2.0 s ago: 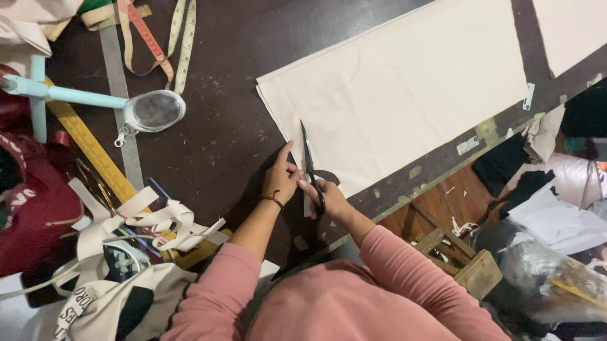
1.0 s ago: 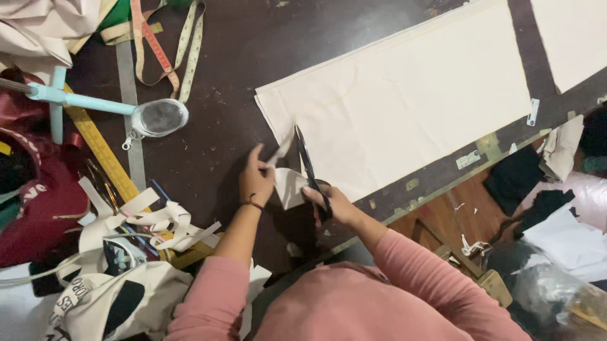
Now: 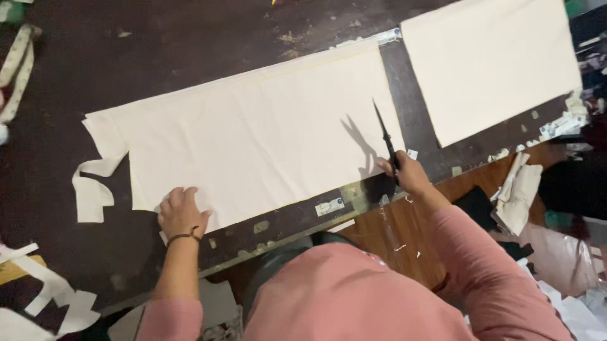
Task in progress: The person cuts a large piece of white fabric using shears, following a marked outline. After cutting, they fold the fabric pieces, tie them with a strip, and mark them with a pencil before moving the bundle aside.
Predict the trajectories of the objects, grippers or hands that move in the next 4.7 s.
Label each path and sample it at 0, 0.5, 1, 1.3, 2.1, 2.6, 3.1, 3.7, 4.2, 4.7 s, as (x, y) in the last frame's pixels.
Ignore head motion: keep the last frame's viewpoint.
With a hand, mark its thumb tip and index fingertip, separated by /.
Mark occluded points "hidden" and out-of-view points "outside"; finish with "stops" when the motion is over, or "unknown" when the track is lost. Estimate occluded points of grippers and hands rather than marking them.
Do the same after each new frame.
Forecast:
black tailor's shears: (388, 144) (427, 77) (419, 39) (417, 30) (395, 44) (384, 54) (369, 58) (349, 67) (333, 58) (315, 71)
left hand: (209, 213)/(195, 191) (356, 108)/(341, 89) (382, 92)/(363, 72) (383, 91)/(364, 72) (383, 89)/(364, 71) (381, 87)/(364, 69) (380, 81)/(363, 62) (378, 86)/(362, 65) (269, 107)/(243, 95) (269, 109)/(242, 98)
right hand: (377, 163)/(389, 166) (423, 88)/(437, 99) (433, 52)/(441, 41) (427, 47)/(434, 37) (410, 58)/(415, 47) (401, 66)/(406, 54) (383, 70)/(390, 57) (369, 71)/(373, 66) (338, 77)/(349, 65) (325, 84)/(332, 71)

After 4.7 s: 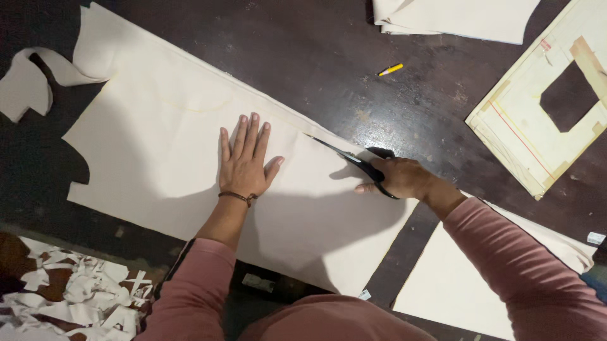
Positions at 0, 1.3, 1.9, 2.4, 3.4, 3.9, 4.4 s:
black tailor's shears: (357, 162) (311, 138) (294, 127) (279, 98) (271, 73) (270, 93) (268, 106)
left hand: (284, 159)/(269, 124) (281, 157)/(267, 123) (279, 156)/(266, 121) (279, 154)/(266, 118) (277, 154)/(266, 121) (277, 154)/(265, 122) (187, 140)/(179, 117)
right hand: (354, 187)/(370, 173) (295, 164)/(320, 153) (284, 153)/(311, 144) (291, 121)/(315, 114) (298, 68)/(298, 57) (294, 94)/(299, 87) (285, 125)/(294, 110)

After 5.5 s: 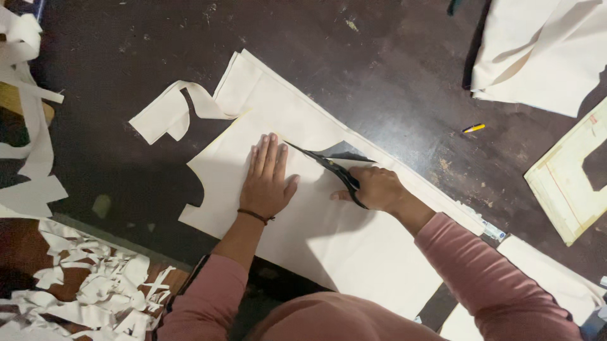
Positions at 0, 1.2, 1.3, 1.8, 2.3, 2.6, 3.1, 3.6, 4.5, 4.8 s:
black tailor's shears: (334, 169) (299, 155) (301, 156) (294, 142) (323, 194) (361, 277) (446, 318) (466, 319) (474, 309) (474, 309)
white fabric panel with marked outline: (318, 218) (318, 218) (318, 218) (318, 218) (318, 218) (340, 214) (423, 276) (398, 241) outside outside
left hand: (298, 175)/(287, 145) (302, 181)/(283, 144) (301, 180)/(282, 143) (298, 175)/(283, 144) (212, 157)/(192, 136) (210, 151)/(198, 145) (404, 264)/(397, 246) (342, 210)/(323, 196) outside outside
right hand: (336, 196)/(354, 187) (314, 182)/(314, 177) (313, 181)/(311, 175) (308, 167)/(308, 163) (336, 223)/(341, 216) (358, 305)/(367, 304) (430, 325)/(430, 333) (447, 332)/(452, 336) (446, 244)/(467, 240) (443, 245)/(465, 241)

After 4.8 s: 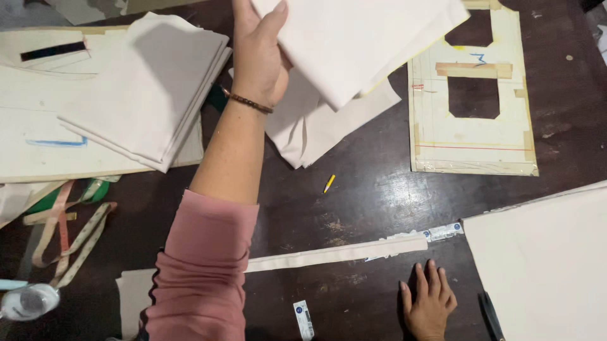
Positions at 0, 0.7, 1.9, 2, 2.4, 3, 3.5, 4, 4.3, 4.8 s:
white fabric panel with marked outline: (360, 43) (324, 72) (324, 86) (325, 87) (307, 90) (324, 70) (371, 13) (443, 209) outside outside
loose pile of white fabric pieces: (327, 123) (327, 123) (327, 123) (327, 123) (327, 123) (342, 89) (372, 41) (433, 210) outside outside
neat stack of folded white fabric: (152, 90) (152, 90) (152, 90) (152, 90) (152, 90) (154, 89) (119, 77) (247, 212) outside (342, 313)
left hand: (284, 4)/outside (275, 90)/(273, 82) (281, 105)/(261, 104) (283, 108)/(267, 109) (228, 143)/(214, 137) (139, 128)/(114, 138) (105, 90)/(70, 52) (193, 232)/(167, 198) outside outside
right hand: (403, 286)/(420, 266) (402, 284)/(418, 263) (403, 283)/(419, 264) (403, 284)/(419, 264) (308, 204)/(317, 181) (308, 108)/(302, 91) outside (581, 159)/(585, 142) outside outside

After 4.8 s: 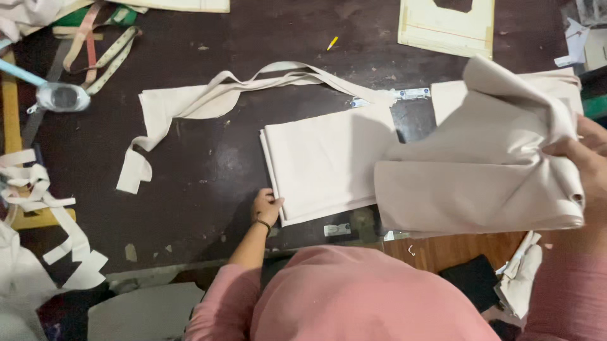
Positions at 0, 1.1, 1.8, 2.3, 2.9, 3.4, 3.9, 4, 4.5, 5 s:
white fabric panel with marked outline: (484, 156) (326, 158) (322, 157) (321, 157) (348, 159) stops
neat stack of folded white fabric: (327, 163) (285, 168) (285, 168) hidden hidden hidden hidden hidden hidden hidden
white fabric tie strip: hidden (75, 210) (75, 210) (71, 217) (2, 203) (108, 168) (300, 183) (317, 180) (397, 160) (386, 168)
curled white fabric strip: hidden hidden hidden hidden (91, 238) (135, 231) (137, 234) (170, 234) stops
left hand: (283, 199)/(274, 192) (158, 201)/(156, 195) (86, 226)/(64, 222) (44, 247)/(43, 241) outside outside (233, 218)/(236, 215) (254, 210)/(257, 207) (296, 170)/(286, 168) (312, 169)/(306, 174)
right hand: (546, 149)/(546, 127) (290, 223)/(291, 191) (286, 209)/(276, 179) (341, 184)/(338, 159) (319, 179)/(322, 162) (20, 262)/(7, 249) (364, 134)/(363, 134) (401, 146)/(402, 139) (418, 158)/(426, 157) (385, 167)/(387, 161)

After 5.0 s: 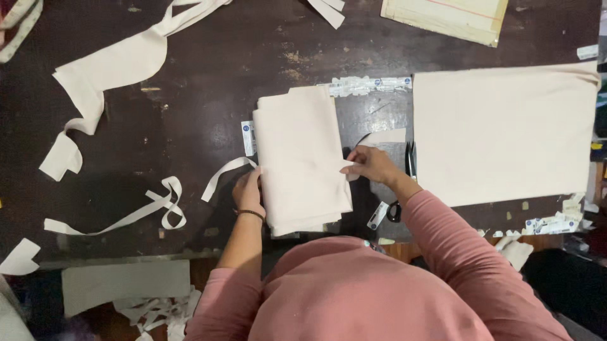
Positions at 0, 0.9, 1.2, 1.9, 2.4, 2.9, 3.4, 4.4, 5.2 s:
white fabric panel with marked outline: (301, 161) (302, 171) (310, 162) (280, 215) (280, 215) (280, 215) (280, 215) (287, 190) (298, 186)
white fabric tie strip: (353, 166) (254, 177) (245, 131) (322, 158) (296, 178) (286, 178) (290, 180) (279, 162) (293, 171)
left hand: (262, 167)/(259, 170) (266, 173)/(280, 169) (250, 166)/(263, 162) (251, 168)/(260, 166) (282, 177)/(281, 201) (277, 182)/(278, 189) (276, 195)/(282, 189) (294, 191)/(282, 176) (304, 184)/(301, 186)
right hand: (343, 171)/(348, 163) (323, 187)/(312, 179) (331, 186)/(324, 180) (328, 181)/(337, 171) (263, 169)/(254, 159) (299, 200)/(301, 197) (294, 186)/(295, 185) (278, 175)/(278, 181) (289, 179)/(284, 172)

